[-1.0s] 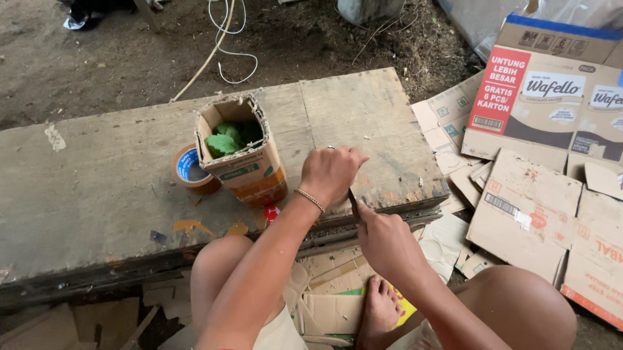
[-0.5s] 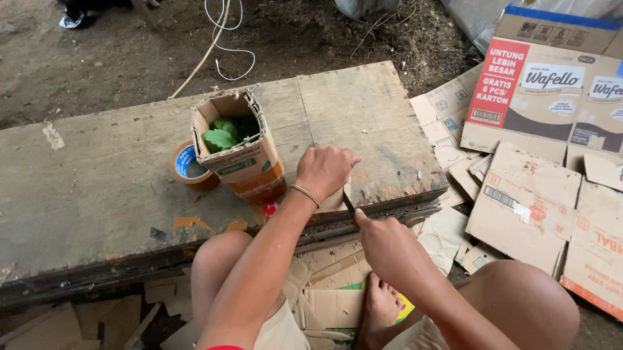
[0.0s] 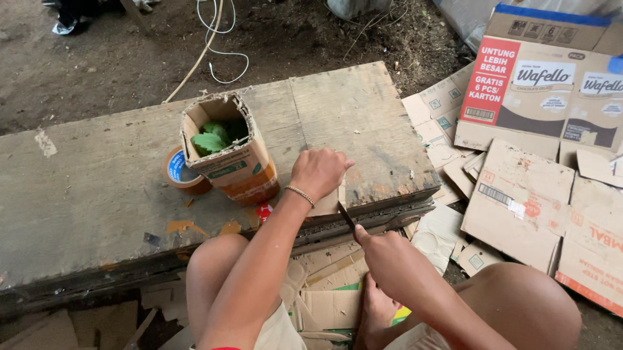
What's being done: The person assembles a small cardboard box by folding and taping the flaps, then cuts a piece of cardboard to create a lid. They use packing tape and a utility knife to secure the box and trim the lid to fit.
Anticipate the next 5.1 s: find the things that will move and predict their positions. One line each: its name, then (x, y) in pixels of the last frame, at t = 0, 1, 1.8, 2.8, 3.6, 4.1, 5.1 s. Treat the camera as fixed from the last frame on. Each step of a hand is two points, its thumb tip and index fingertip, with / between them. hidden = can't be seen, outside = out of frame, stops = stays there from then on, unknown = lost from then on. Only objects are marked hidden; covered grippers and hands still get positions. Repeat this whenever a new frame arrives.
small cardboard box with plant: (231, 153) (231, 153) (242, 151) (268, 197) (279, 202) (276, 213) (286, 204)
square cardboard lid piece: (325, 201) (326, 212) (293, 133) (282, 170) (304, 180) (297, 196) (280, 189)
blue utility knife: (349, 222) (356, 144) hidden (248, 118) stops
left hand: (353, 162)/(336, 169) (345, 157)/(349, 158) (236, 174)/(192, 102) (325, 228)/(232, 174) (306, 231)/(225, 162) (312, 250)/(244, 168) (303, 238)/(227, 161)
right hand: (381, 260)/(361, 222) (365, 167)/(360, 148) (303, 140)/(302, 133) (287, 207)/(302, 135) (322, 200)/(306, 162) (304, 182)/(313, 162) (299, 220)/(283, 185)

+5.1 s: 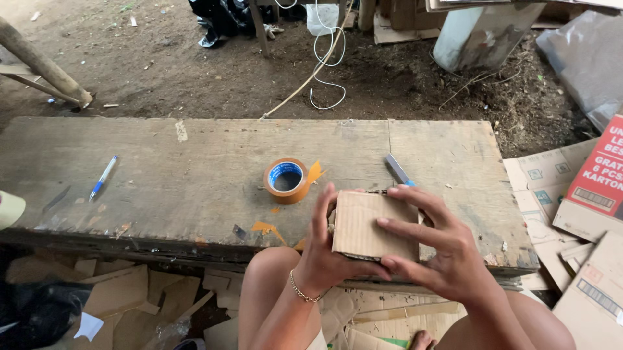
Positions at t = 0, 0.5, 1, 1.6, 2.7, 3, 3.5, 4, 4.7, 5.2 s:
square cardboard lid piece: (375, 226) (374, 225) (373, 232) (371, 226) (372, 218) (370, 220) (369, 222) (369, 224) (369, 220) (362, 218)
left hand: (386, 279)/(334, 188) (381, 289)/(356, 209) (377, 274)/(353, 218) (377, 270)/(350, 209) (376, 270)/(336, 175) (374, 263)/(343, 181) (372, 266)/(344, 183) (374, 261)/(343, 196) (373, 261)/(341, 194) (364, 256)/(342, 190)
right hand: (385, 260)/(380, 223) (384, 275)/(407, 174) (384, 270)/(384, 202) (385, 268)/(382, 196) (393, 257)/(373, 207) (381, 272)/(372, 207) (382, 261)/(379, 209) (387, 262)/(386, 196) (380, 258)/(375, 218) (371, 268)/(369, 218)

